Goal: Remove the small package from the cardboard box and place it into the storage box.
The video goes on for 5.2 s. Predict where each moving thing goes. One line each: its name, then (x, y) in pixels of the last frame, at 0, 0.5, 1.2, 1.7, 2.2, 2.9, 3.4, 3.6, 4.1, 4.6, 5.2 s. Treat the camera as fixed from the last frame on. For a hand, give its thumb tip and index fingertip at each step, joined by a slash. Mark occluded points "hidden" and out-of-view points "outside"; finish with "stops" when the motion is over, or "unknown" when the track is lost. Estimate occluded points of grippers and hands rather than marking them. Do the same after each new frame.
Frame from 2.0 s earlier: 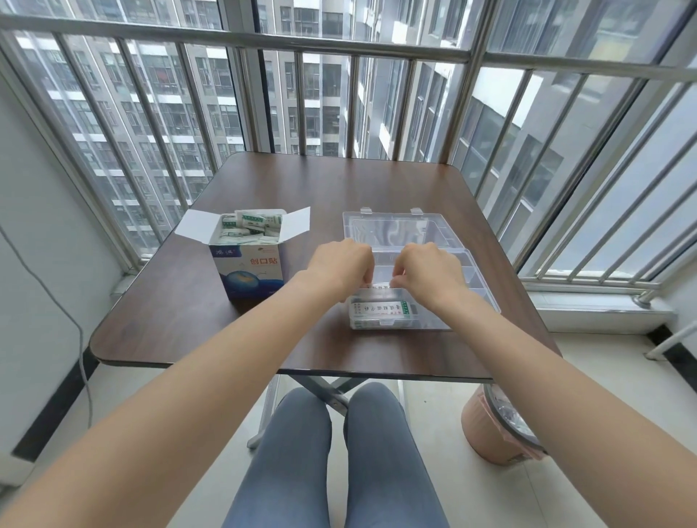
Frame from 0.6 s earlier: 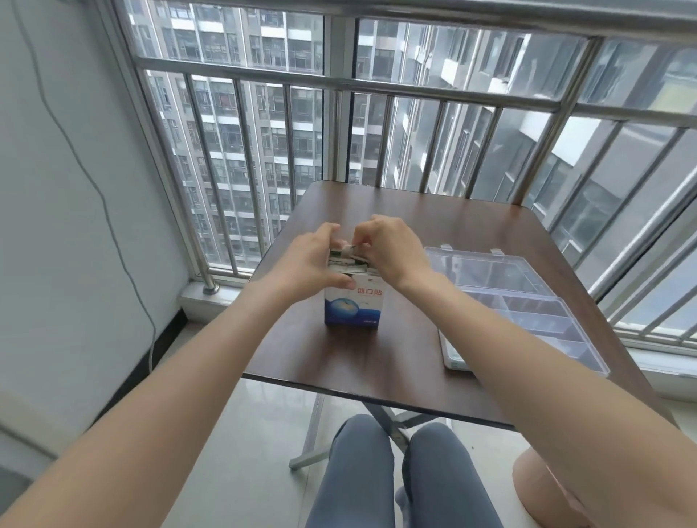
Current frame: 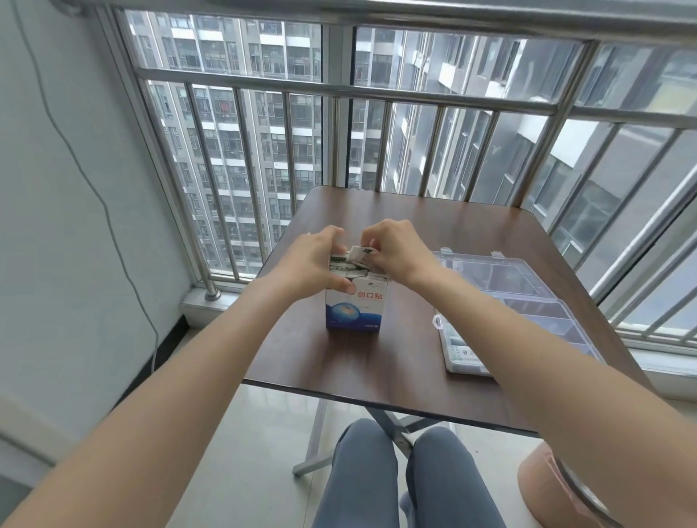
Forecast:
bunch of white and green bandage packets: (363, 256) (365, 248) (420, 222) (480, 261) (458, 278) (472, 278) (472, 279) (473, 285) (480, 288) (465, 269) (465, 280)
white and green bandage packet: hidden hidden hidden hidden (536, 291) (481, 329) (486, 337) (486, 337) (486, 337) hidden hidden
white and green bandage packet: hidden hidden hidden hidden hidden hidden hidden hidden hidden (481, 319) (474, 332)
left hand: (357, 290)/(343, 229) (356, 287)/(354, 248) (403, 241)/(378, 191) (482, 257)/(468, 250) (452, 270)/(449, 268) (468, 269)/(464, 264) (466, 272)/(462, 267) (471, 281)/(462, 272) (470, 284)/(479, 283) (447, 270)/(460, 265) (451, 279)/(457, 273)
right hand: (368, 252)/(363, 250) (374, 242)/(368, 241) (438, 222)/(439, 214) (484, 278)/(477, 263) (538, 278)/(523, 285) (478, 322)/(470, 315) (475, 316)/(471, 312) (512, 270)/(502, 284) (505, 298)/(514, 292) (490, 313)/(495, 306) (478, 317)/(480, 315)

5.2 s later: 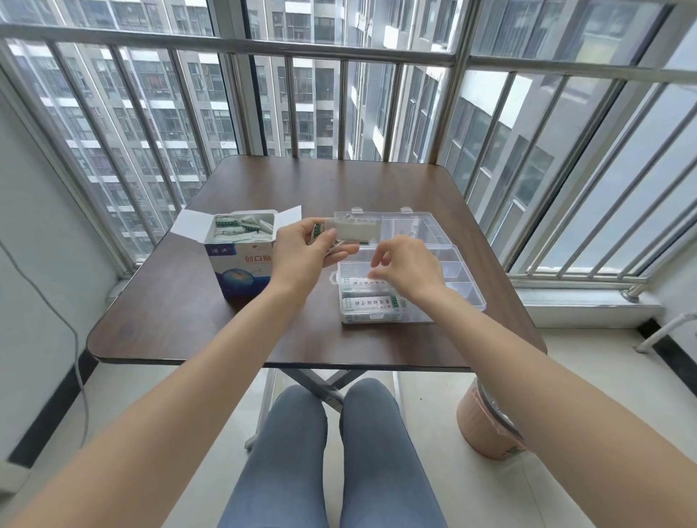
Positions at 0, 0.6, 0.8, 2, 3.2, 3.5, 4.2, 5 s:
bunch of white and green bandage packets: (346, 232) (328, 224) (330, 224) (348, 235) (359, 269) (361, 271) (365, 273) (376, 280)
white and green bandage packet: hidden (374, 244) (371, 265) (366, 282) hidden hidden hidden hidden
left hand: (331, 232)/(339, 226) (320, 221)/(328, 215) (324, 219)/(330, 215) (335, 230)/(336, 229) (341, 260)/(351, 259) (341, 262)/(351, 264) (337, 261)/(350, 266) (368, 268)/(363, 268)
right hand: (370, 269)/(373, 267) (394, 242)/(398, 237) (389, 264)/(390, 255) (373, 239)/(377, 237) (370, 273)/(382, 275) (368, 260)/(382, 267) (408, 224)/(406, 242) (395, 251)/(402, 251)

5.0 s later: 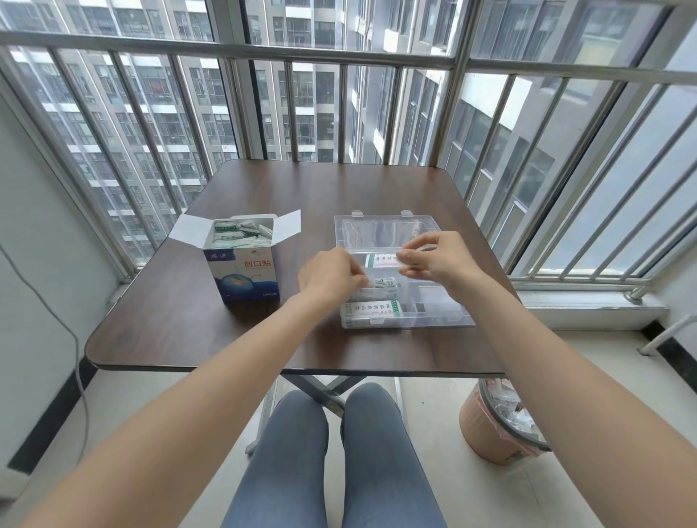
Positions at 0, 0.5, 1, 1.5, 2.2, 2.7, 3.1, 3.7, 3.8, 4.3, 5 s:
blue and white cardboard bandage box: (243, 259) (243, 259) (243, 259) (243, 259) (243, 259) (243, 259) (243, 259) (260, 278) (261, 276) (256, 265) (256, 265)
white and green bandage packet: (387, 260) (374, 283) (365, 285) stops
bunch of white and green bandage packets: hidden hidden hidden hidden hidden hidden hidden hidden (279, 237) (302, 215) (358, 240)
left hand: (368, 272)/(363, 272) (348, 269)/(361, 274) (344, 271)/(356, 266) (341, 269)/(355, 270) (347, 270)/(357, 276) (320, 236)/(327, 215) (256, 269)/(247, 202) (270, 285)/(263, 228) (270, 283)/(264, 226) (307, 239)/(282, 179) (362, 256)/(367, 252)
right hand: (396, 255)/(402, 255) (377, 277)/(386, 274) (366, 275)/(382, 266) (379, 277)/(389, 266) (376, 280)/(387, 271) (365, 233)/(362, 236) (286, 238)/(285, 228) (277, 235)/(282, 231) (276, 227)/(284, 229) (333, 200)/(327, 202) (378, 245)/(378, 233)

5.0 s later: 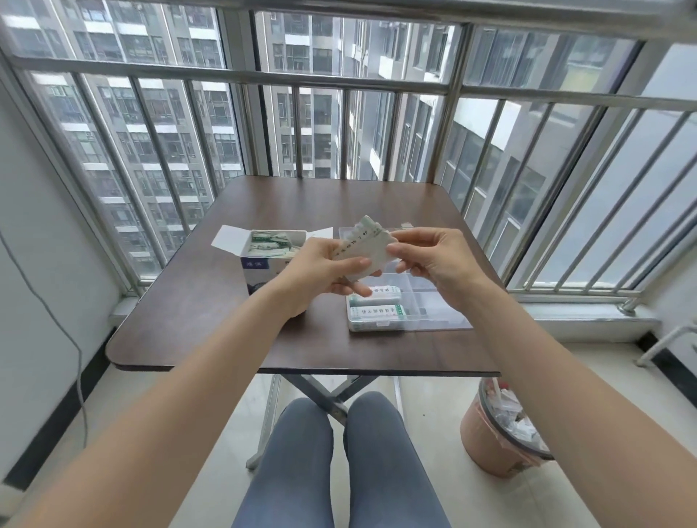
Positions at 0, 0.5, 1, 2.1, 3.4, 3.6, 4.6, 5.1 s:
bunch of white and green bandage packets: (367, 246) (369, 246) (356, 237) (346, 238) (349, 239) (359, 243) (364, 251) (365, 263)
white and green bandage packet: hidden hidden (401, 269) (383, 257) (385, 257) (378, 273) (377, 291) hidden
left hand: (370, 261)/(375, 257) (364, 247)/(378, 254) (346, 243)/(355, 256) (343, 246)/(353, 249) (347, 248)/(357, 248) (355, 248)/(362, 252) (357, 249)/(368, 276) (363, 259)/(361, 252)
right hand: (385, 251)/(385, 240) (402, 250)/(411, 246) (406, 244)/(408, 257) (415, 251)/(416, 245) (401, 239)/(391, 255) (394, 267)/(393, 267) (394, 260)/(391, 252) (383, 279)/(385, 280)

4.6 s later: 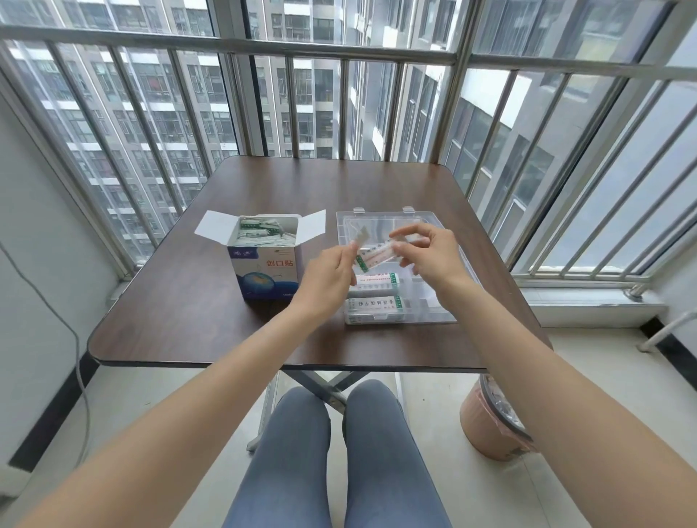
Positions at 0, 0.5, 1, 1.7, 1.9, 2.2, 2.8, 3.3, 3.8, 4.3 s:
blue and white cardboard bandage box: (265, 258) (265, 258) (265, 258) (265, 258) (265, 258) (265, 258) (256, 265) (249, 263) (258, 262) (258, 262)
bunch of white and green bandage packets: (360, 238) (361, 251) (371, 258) (372, 280) stops
bunch of white and green bandage packets: hidden hidden hidden hidden hidden hidden (266, 229) (287, 193) (341, 219) (374, 235)
left hand: (353, 237)/(364, 266) (359, 248)/(357, 239) (374, 262)/(374, 246) (360, 261)/(360, 249) (343, 245)/(352, 225) (279, 249)/(277, 194) (261, 260)/(263, 205) (270, 255)/(262, 186) (342, 214)/(354, 225) (372, 237)/(375, 239)
right hand: (393, 248)/(390, 240) (382, 269)/(383, 269) (384, 255)/(386, 253) (380, 258)/(379, 261) (370, 228)/(361, 229) (316, 214)/(301, 214) (274, 220)/(279, 221) (307, 178)/(312, 186) (353, 209)/(359, 208) (391, 249)/(397, 232)

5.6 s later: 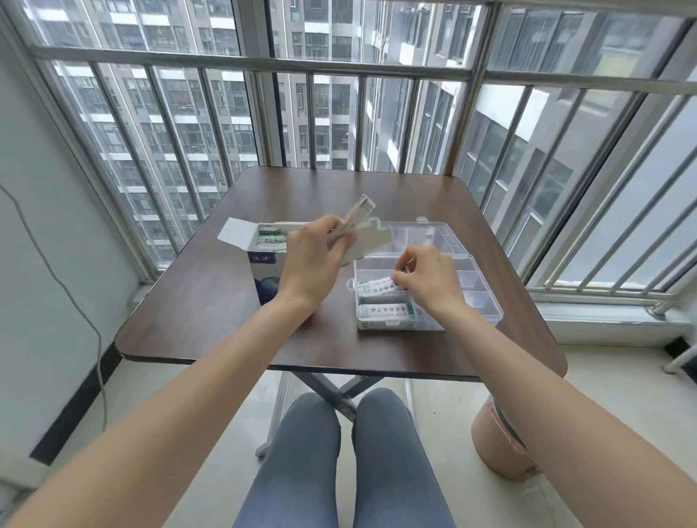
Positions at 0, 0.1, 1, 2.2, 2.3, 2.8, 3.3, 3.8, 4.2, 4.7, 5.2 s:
bunch of white and green bandage packets: (360, 229) (363, 228) (387, 236) (378, 238) (379, 241) (394, 259) (386, 286) (380, 289) (386, 287) stops
left hand: (351, 228)/(347, 236) (354, 229)/(350, 235) (372, 242)/(381, 253) (363, 250)/(373, 244) (363, 251)/(373, 249) (380, 256)/(389, 260) (367, 277)/(375, 275) (355, 277)/(361, 268) (375, 265)/(371, 257) (294, 270)/(292, 209) (282, 280)/(285, 225)
right hand: (397, 274)/(396, 270) (389, 280)/(395, 277) (394, 248)/(392, 245) (389, 281)/(391, 280) (388, 283)/(392, 281) (411, 255)/(404, 250) (398, 279)/(400, 278) (392, 285)/(401, 283) (395, 262)/(400, 267) (324, 226)/(327, 232) (299, 243)/(300, 243)

